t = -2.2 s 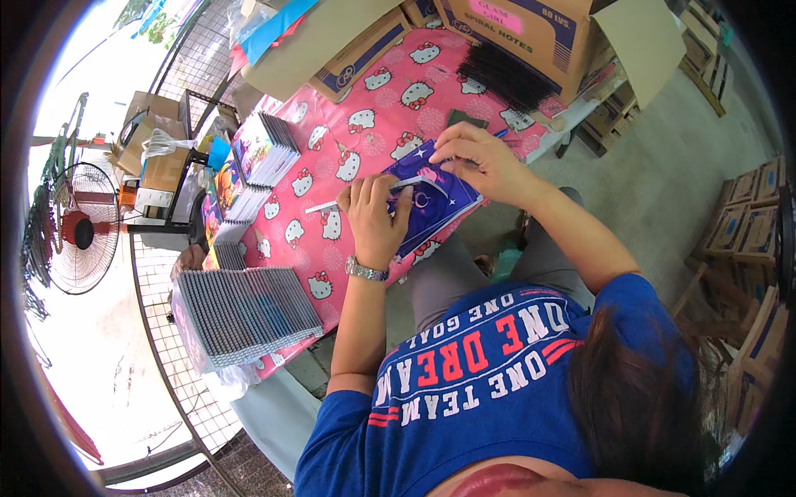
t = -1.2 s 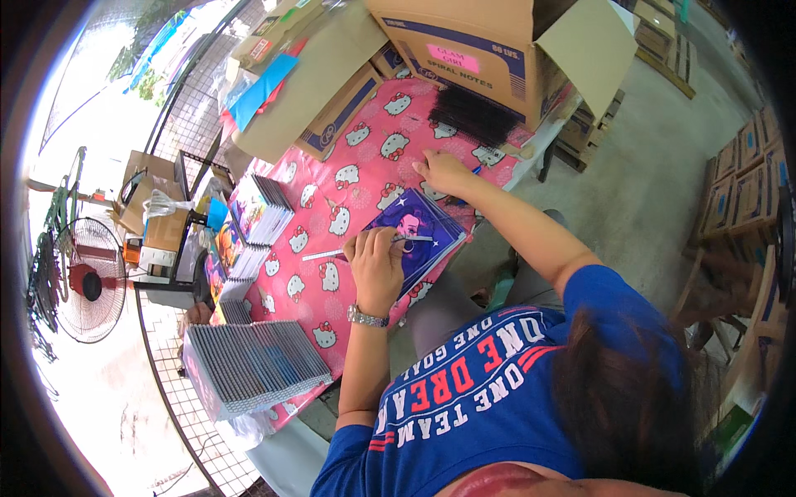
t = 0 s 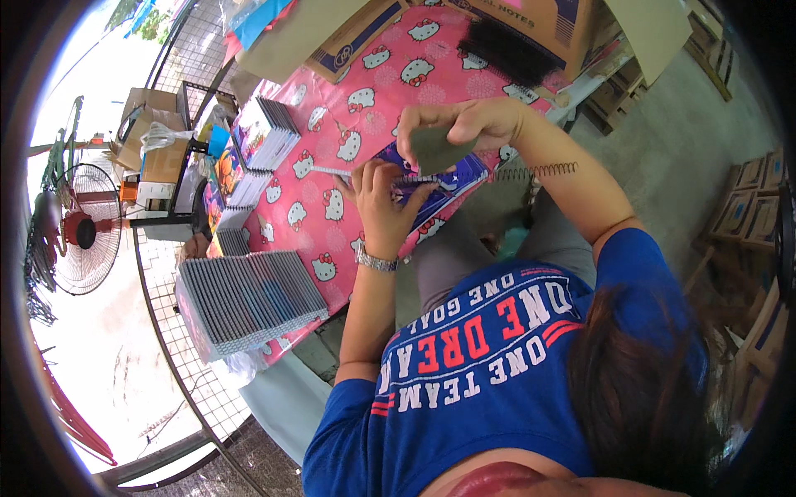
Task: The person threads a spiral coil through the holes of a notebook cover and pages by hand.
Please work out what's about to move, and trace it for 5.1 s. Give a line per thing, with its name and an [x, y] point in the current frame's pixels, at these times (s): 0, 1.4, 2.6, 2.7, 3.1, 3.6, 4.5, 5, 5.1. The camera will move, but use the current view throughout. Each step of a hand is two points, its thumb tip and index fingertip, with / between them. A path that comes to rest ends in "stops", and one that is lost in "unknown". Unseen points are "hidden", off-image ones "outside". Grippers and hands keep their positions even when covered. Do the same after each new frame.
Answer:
purple Glam Girl notebook: [400, 185] [369, 184] [371, 213] [378, 207] [383, 206] [353, 173] [360, 171] [341, 244] [335, 239]
dark green rubber pad: [438, 148] [383, 150] [357, 175] [365, 174] [367, 174] [453, 94] stops
blue-handled pliers: [481, 129] [481, 129] [481, 129] [481, 129] [481, 129] [481, 129] [368, 238] [485, 131] [492, 122]
black spiral coil: [498, 174] [447, 165] [434, 184] [435, 182] [421, 187] [360, 141] [375, 147] [356, 226] [367, 239]
left hand: [430, 189]/[400, 176] [371, 180]/[350, 170] [374, 201]/[355, 191] [373, 201]/[359, 192] [367, 196]/[353, 187] [338, 196]/[334, 192] [351, 201]/[344, 192] [326, 197]/[324, 187] [354, 169]/[348, 160]
right hand: [446, 139]/[408, 145] [359, 155]/[362, 159] [350, 174]/[350, 181] [348, 177]/[347, 185] [350, 179]/[348, 185] [485, 126]/[476, 93] [386, 233]/[377, 219] [481, 118]/[482, 105] [480, 90]/[484, 80]

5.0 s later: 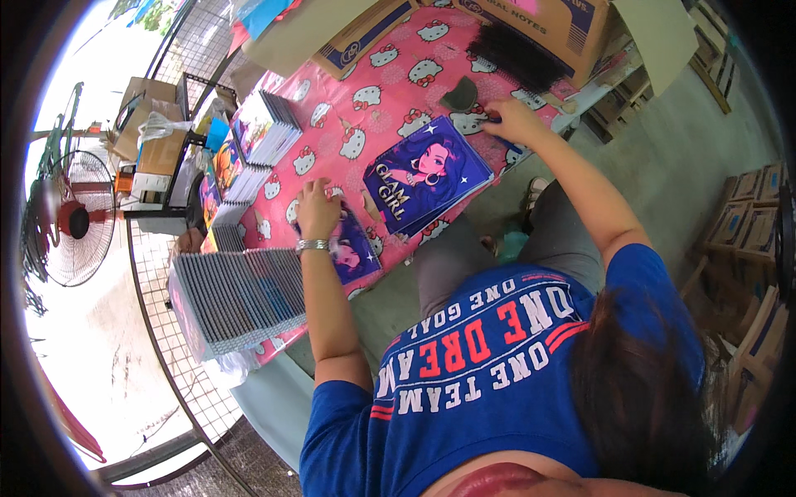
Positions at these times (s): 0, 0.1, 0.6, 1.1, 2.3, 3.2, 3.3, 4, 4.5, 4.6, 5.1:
purple Glam Girl notebook: [424, 174] [424, 174] [432, 168] [426, 180] [412, 180] [418, 186] [417, 184] [412, 186] [409, 192] stops
dark green rubber pad: [460, 94] [460, 94] [460, 94] [460, 94] [459, 97] [445, 156] [457, 155] [421, 161] [419, 161] [408, 166] [376, 163]
black spiral coil: [358, 225] [369, 238] hidden hidden hidden hidden hidden hidden hidden hidden hidden
black spiral coil: hidden hidden [500, 41] [475, 158] [500, 179] [488, 190] [487, 190] [484, 181] [462, 191] [460, 189] [445, 186]
left hand: [328, 193]/[326, 183] [358, 166]/[353, 156] [413, 142]/[409, 131] [408, 186]/[412, 169] [447, 184]/[439, 171] [438, 191]/[417, 173] [438, 190]/[417, 172] [415, 190]/[392, 177] [416, 194]/[388, 180] [413, 194]/[386, 180] [379, 194]/[362, 184]
right hand: [489, 121]/[490, 109] [489, 93]/[493, 83] [496, 54]/[495, 46] [462, 165]/[447, 154] [455, 101]/[458, 85] [458, 172]/[435, 165] [457, 173]/[435, 164] [439, 173]/[414, 163] [431, 173]/[404, 167] [426, 174]/[407, 164] [390, 173]/[371, 168]

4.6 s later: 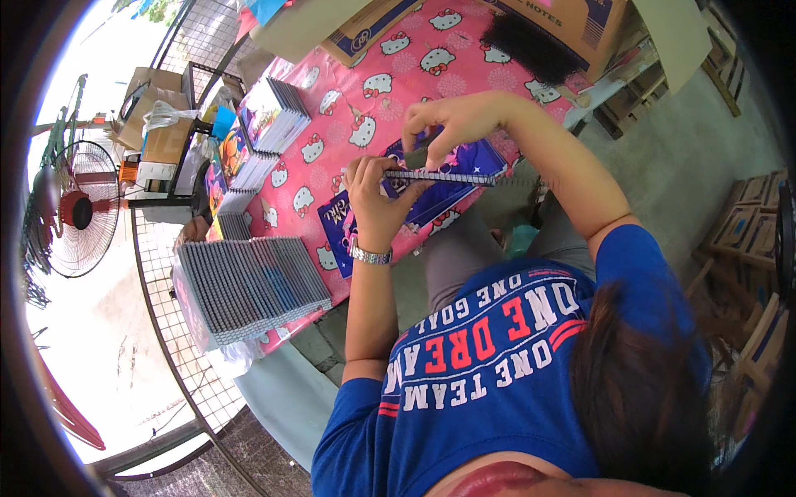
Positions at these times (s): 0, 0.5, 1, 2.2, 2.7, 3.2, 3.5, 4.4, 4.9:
purple Glam Girl notebook: [423, 180] [422, 181] [423, 172] [407, 136] [350, 235] [343, 231] stops
purple Glam Girl notebook: [445, 193] [445, 193] [445, 193] [445, 193] [445, 193] [445, 193] [430, 157] [445, 152] [448, 146]
dark green rubber pad: [419, 155] [385, 151] [383, 155] [483, 93] stops
blue-handled pliers: [530, 113] [530, 113] hidden [394, 207] [526, 104] [535, 110] stops
black spiral coil: [473, 179] [457, 175] [441, 165] [399, 126] [371, 222] [368, 218] [366, 216] hidden hidden
black spiral coil: hidden hidden hidden hidden hidden hidden [513, 44] [476, 142] [483, 149]
left hand: [424, 183]/[396, 169] [389, 183]/[371, 173] [387, 175]/[371, 166] [366, 179]/[362, 168] [335, 274]/[328, 273] [417, 133]/[411, 123] [423, 129]/[417, 121] [434, 152]/[420, 148] [441, 153]/[426, 147]
right hand: [438, 163]/[418, 152] [401, 162]/[381, 156] [400, 163]/[383, 158] [408, 218]/[394, 186] [515, 116]/[523, 95] [512, 55]/[511, 51] [513, 50]/[512, 44] [472, 141]/[448, 133] [480, 154]/[464, 153]

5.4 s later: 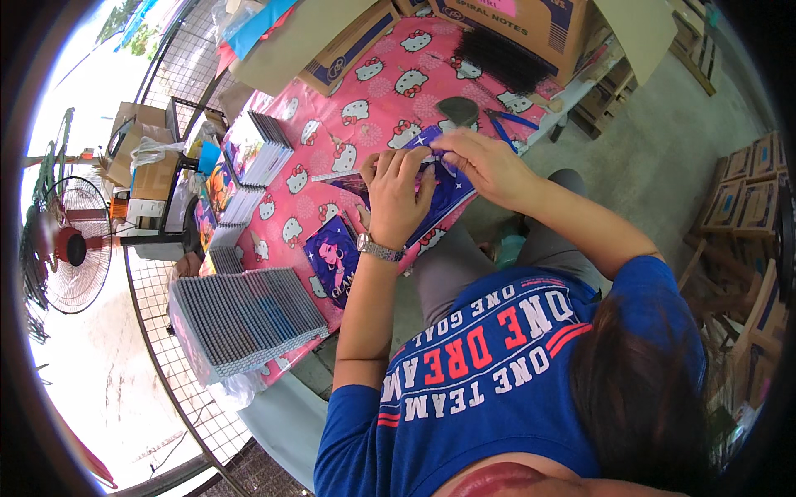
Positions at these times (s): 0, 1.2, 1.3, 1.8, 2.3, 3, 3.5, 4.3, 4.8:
purple Glam Girl notebook: [373, 185] [407, 185] [405, 188] [399, 183] [391, 198] [400, 194] stops
dark green rubber pad: [458, 111] [452, 190] [442, 198] [445, 156] [455, 135] [436, 162] [417, 167] [382, 168] [363, 176]
black spiral coil: [453, 158] hidden hidden hidden [466, 201] [472, 196] [462, 181] [435, 174] [416, 177]
left hand: [429, 171]/[425, 154] [421, 191]/[410, 177] [418, 193]/[407, 179] [420, 182]/[403, 171] [415, 203]/[395, 186] [422, 200]/[402, 184] [420, 193]/[394, 180] [386, 195]/[361, 188] [363, 197]/[350, 191]
right hand: [447, 169]/[437, 146] [448, 170]/[442, 168] [434, 177]/[427, 172] [429, 110]/[410, 102] [460, 144]/[449, 122] [448, 183]/[414, 172] [432, 175]/[401, 166] [392, 175]/[363, 171] [374, 167]/[344, 170]

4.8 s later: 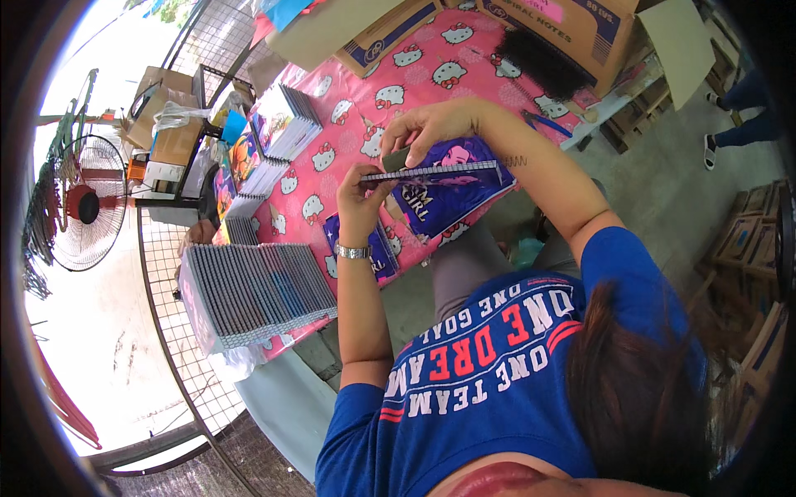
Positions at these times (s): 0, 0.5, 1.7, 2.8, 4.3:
purple Glam Girl notebook: [430, 178] [420, 147] [383, 186] [347, 245] [347, 245]
purple Glam Girl notebook: [451, 195] [451, 195] [451, 195] [442, 164] [418, 177]
dark green rubber pad: [397, 160] [480, 109] [469, 110] [469, 110] [453, 109]
blue-handled pliers: [545, 123] [545, 123] [480, 180] [531, 146] [531, 146]
black spiral coil: [448, 168] [408, 136] [373, 176] [394, 245] [394, 245]
black spiral coil: hidden hidden hidden [495, 114] [501, 174]
left hand: [392, 182]/[379, 174] [377, 178]/[370, 170] [318, 208]/[312, 198] [410, 155]/[411, 138] [461, 177]/[450, 164]
right hand: [411, 152]/[378, 152] [486, 111]/[491, 91] [468, 172]/[459, 140] [491, 123]/[472, 107] [451, 113]/[469, 96]

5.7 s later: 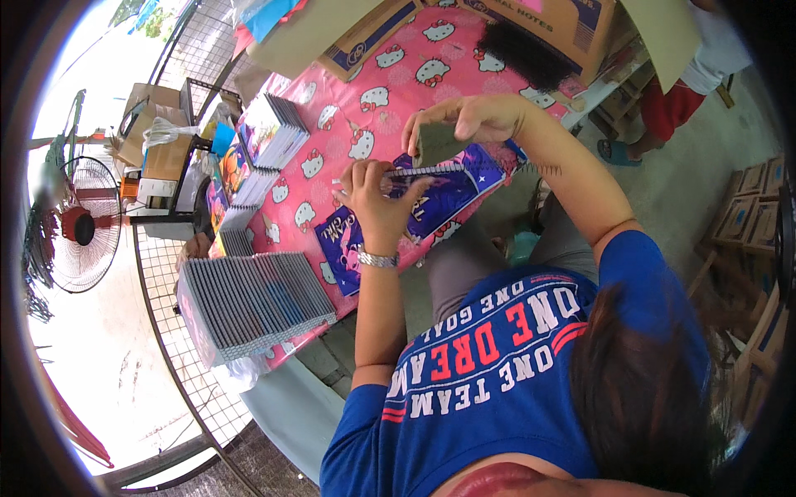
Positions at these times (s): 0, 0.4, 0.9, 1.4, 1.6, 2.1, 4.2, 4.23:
purple Glam Girl notebook: [410, 180] [411, 188] [416, 193] [416, 188] [416, 177] [399, 150] [339, 244] [339, 244]
dark green rubber pad: [439, 143] [422, 153] [388, 176] [374, 176] [391, 156] [459, 102] stops
blue-handled pliers: [515, 150] [515, 150] [515, 150] [515, 150] [514, 145] [514, 138] [508, 133] [508, 133]
black spiral coil: [485, 169] [469, 176] [449, 181] [430, 177] [427, 169] [381, 134] [357, 224] [357, 224]
left hand: [426, 181]/[394, 169] [418, 189]/[387, 180] [403, 195]/[373, 187] [380, 196]/[363, 187] [376, 194]/[362, 186] [359, 190]/[352, 183] [426, 149]/[422, 138] [425, 149]/[421, 138]
right hand: [447, 158]/[419, 160] [443, 160]/[408, 166] [411, 173]/[379, 174] [389, 176]/[371, 182] [401, 151]/[394, 147] [513, 148]/[515, 118] [498, 65]/[488, 51] [498, 69]/[486, 54]

